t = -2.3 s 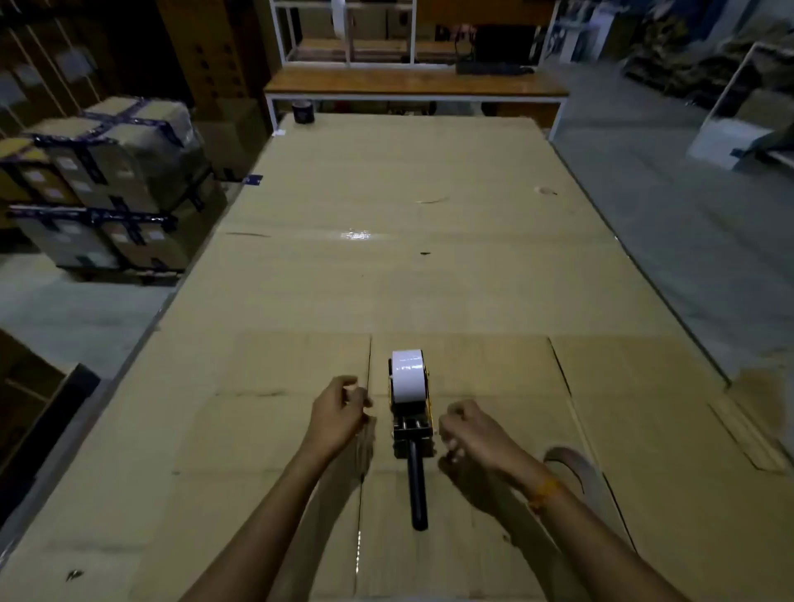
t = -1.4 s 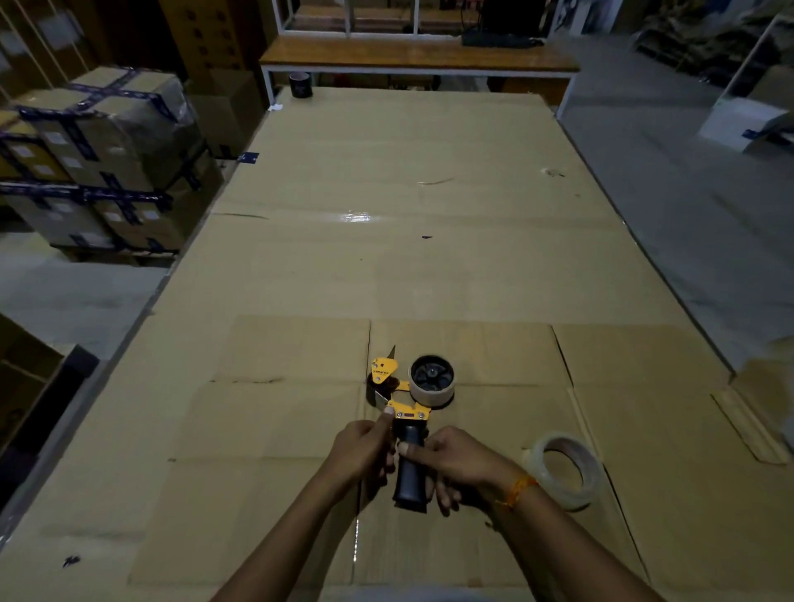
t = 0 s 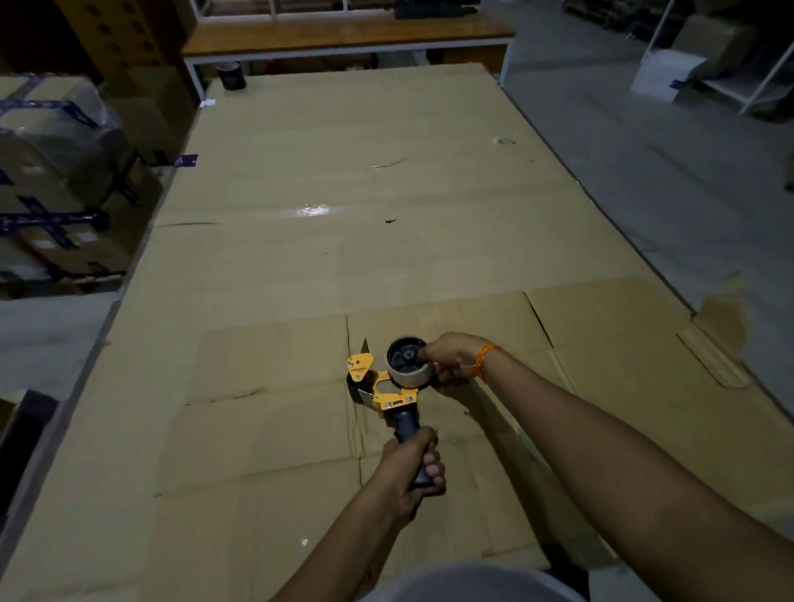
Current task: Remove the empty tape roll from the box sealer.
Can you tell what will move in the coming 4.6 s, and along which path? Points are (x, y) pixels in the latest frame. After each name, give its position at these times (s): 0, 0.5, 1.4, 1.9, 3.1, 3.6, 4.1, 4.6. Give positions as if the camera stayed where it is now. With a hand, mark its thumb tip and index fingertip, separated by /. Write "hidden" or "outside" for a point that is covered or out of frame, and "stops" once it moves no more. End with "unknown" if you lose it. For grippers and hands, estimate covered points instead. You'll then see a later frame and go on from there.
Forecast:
right hand: (422, 356)/(430, 365) (421, 357)/(426, 365) (416, 352)/(417, 346) (415, 347)/(413, 348) (407, 369)/(428, 383) (400, 369)/(403, 381) (409, 369)/(408, 373) (402, 362)/(424, 373)

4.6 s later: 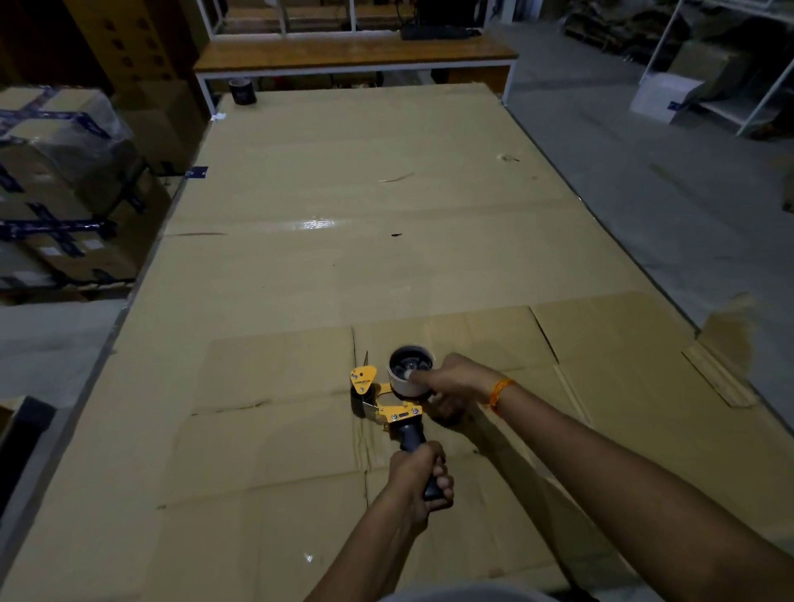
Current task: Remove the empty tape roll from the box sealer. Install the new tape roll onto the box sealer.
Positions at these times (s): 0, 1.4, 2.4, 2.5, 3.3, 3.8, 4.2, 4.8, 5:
empty white tape core: (411, 371) (404, 361) (410, 364) (410, 364) (400, 346) (479, 337) (515, 377) stops
left hand: (442, 468)/(436, 463) (439, 462)/(430, 459) (440, 464)/(431, 462) (440, 465)/(432, 462) (437, 462)/(429, 457) (444, 455)/(439, 461) (431, 442)/(424, 472) (427, 433)/(412, 473) (426, 434)/(413, 474)
right hand: (409, 376)/(430, 387) (394, 386)/(393, 344) (416, 386)/(398, 349) (420, 384)/(400, 350) (422, 364)/(385, 325) (487, 364)/(471, 303) (516, 399)/(517, 361) (545, 476)/(553, 404) (542, 478)/(541, 418)

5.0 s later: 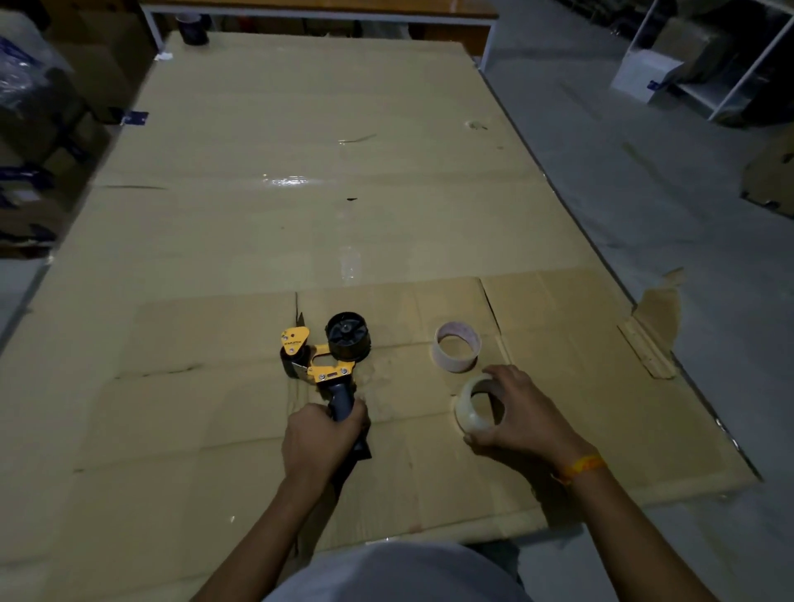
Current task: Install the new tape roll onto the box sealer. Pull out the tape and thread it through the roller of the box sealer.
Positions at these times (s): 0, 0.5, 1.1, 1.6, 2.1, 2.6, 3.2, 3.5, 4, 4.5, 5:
yellow and black tape dispenser: (330, 371) (331, 373) (330, 374) (331, 374) (325, 374) (311, 383) (337, 378) (345, 377) stops
full clear tape roll: (481, 405) (374, 333) (342, 326) (344, 339) (336, 341) (350, 338) (350, 337) (350, 338) (354, 337) (344, 336) (341, 337)
left hand: (358, 399)/(343, 438) (360, 398)/(342, 435) (358, 400)/(338, 439) (357, 403)/(338, 440) (357, 411)/(327, 445) (358, 418)/(337, 447) (303, 368)/(303, 377) (323, 352)/(317, 351) (329, 350)/(316, 332) (317, 360)/(307, 356) (320, 388)/(310, 387)
right hand: (466, 441)/(472, 385) (359, 364)/(372, 291) (330, 359)/(333, 295) (344, 365)/(331, 313) (322, 378)/(322, 341) (325, 388)/(294, 375) (338, 433)/(362, 384) (339, 436)/(362, 389) (342, 436)/(362, 387) (354, 410)/(374, 386) (362, 410)/(377, 386)

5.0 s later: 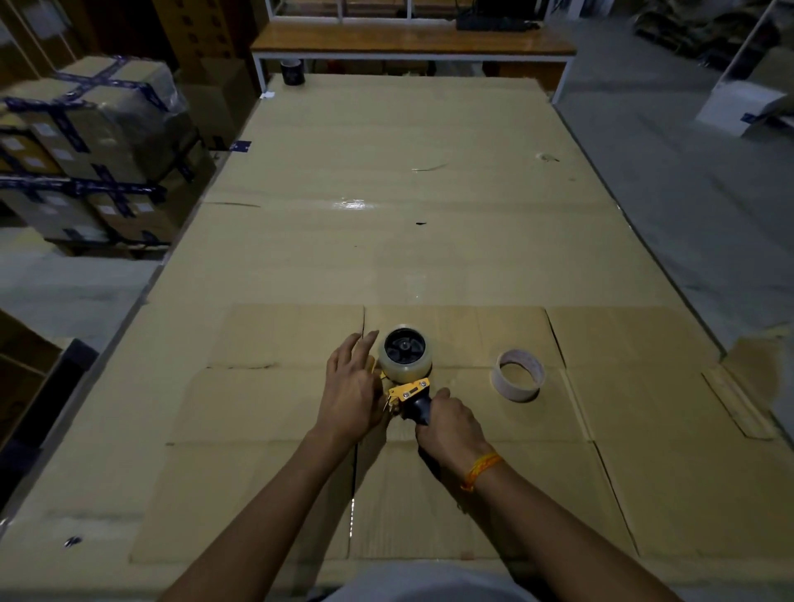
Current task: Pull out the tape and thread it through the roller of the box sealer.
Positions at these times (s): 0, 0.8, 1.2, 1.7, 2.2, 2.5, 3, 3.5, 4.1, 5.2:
yellow and black tape dispenser: (407, 392) (421, 391) (428, 394) stops
left hand: (383, 399)/(373, 397) (349, 408)/(342, 409) (351, 401)/(345, 401) (347, 380)/(351, 381) (353, 371)/(357, 365) (347, 364)/(352, 355) (343, 404)/(355, 373) (346, 389)/(347, 390) (353, 383)/(358, 382) (352, 377)/(348, 374)
right hand: (421, 426)/(436, 404) (446, 414)/(447, 401) (456, 411)/(448, 386) (458, 406)/(451, 382) (463, 410)/(453, 384) (462, 409)/(456, 384) (438, 422)/(441, 361) (432, 415)/(444, 372) (422, 418)/(464, 401) (416, 415)/(456, 410)

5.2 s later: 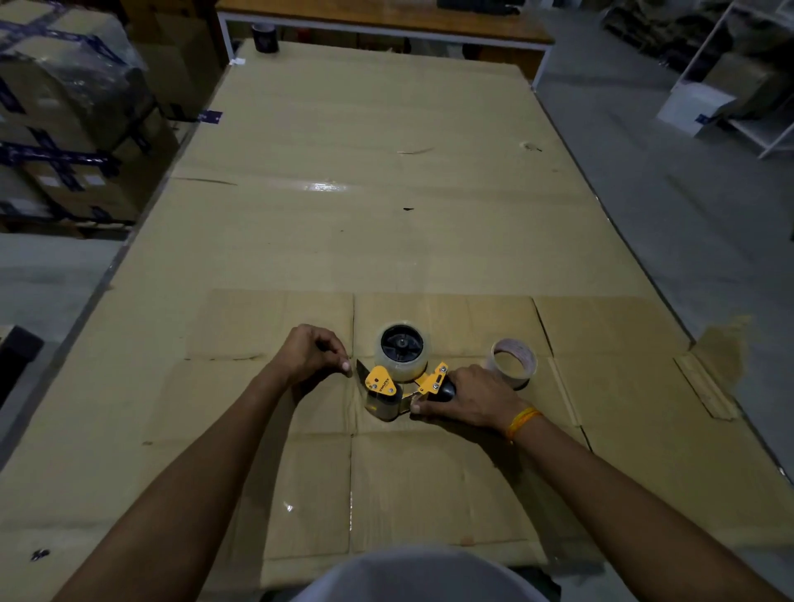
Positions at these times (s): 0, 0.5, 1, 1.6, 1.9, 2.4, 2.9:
yellow and black tape dispenser: (426, 385) (413, 387) (397, 361) (405, 369) stops
full clear tape roll: (402, 350) (415, 348) (417, 329) stops
left hand: (345, 368)/(340, 365) (339, 351)/(333, 360) (355, 366)/(350, 381) (330, 342)/(338, 339) (354, 325)/(340, 341) (341, 311)/(343, 333) (347, 308)/(356, 320)
right hand: (414, 406)/(451, 400) (399, 413)/(421, 425) (381, 378)/(389, 399) (393, 387)/(404, 408) (397, 388)/(407, 410) stops

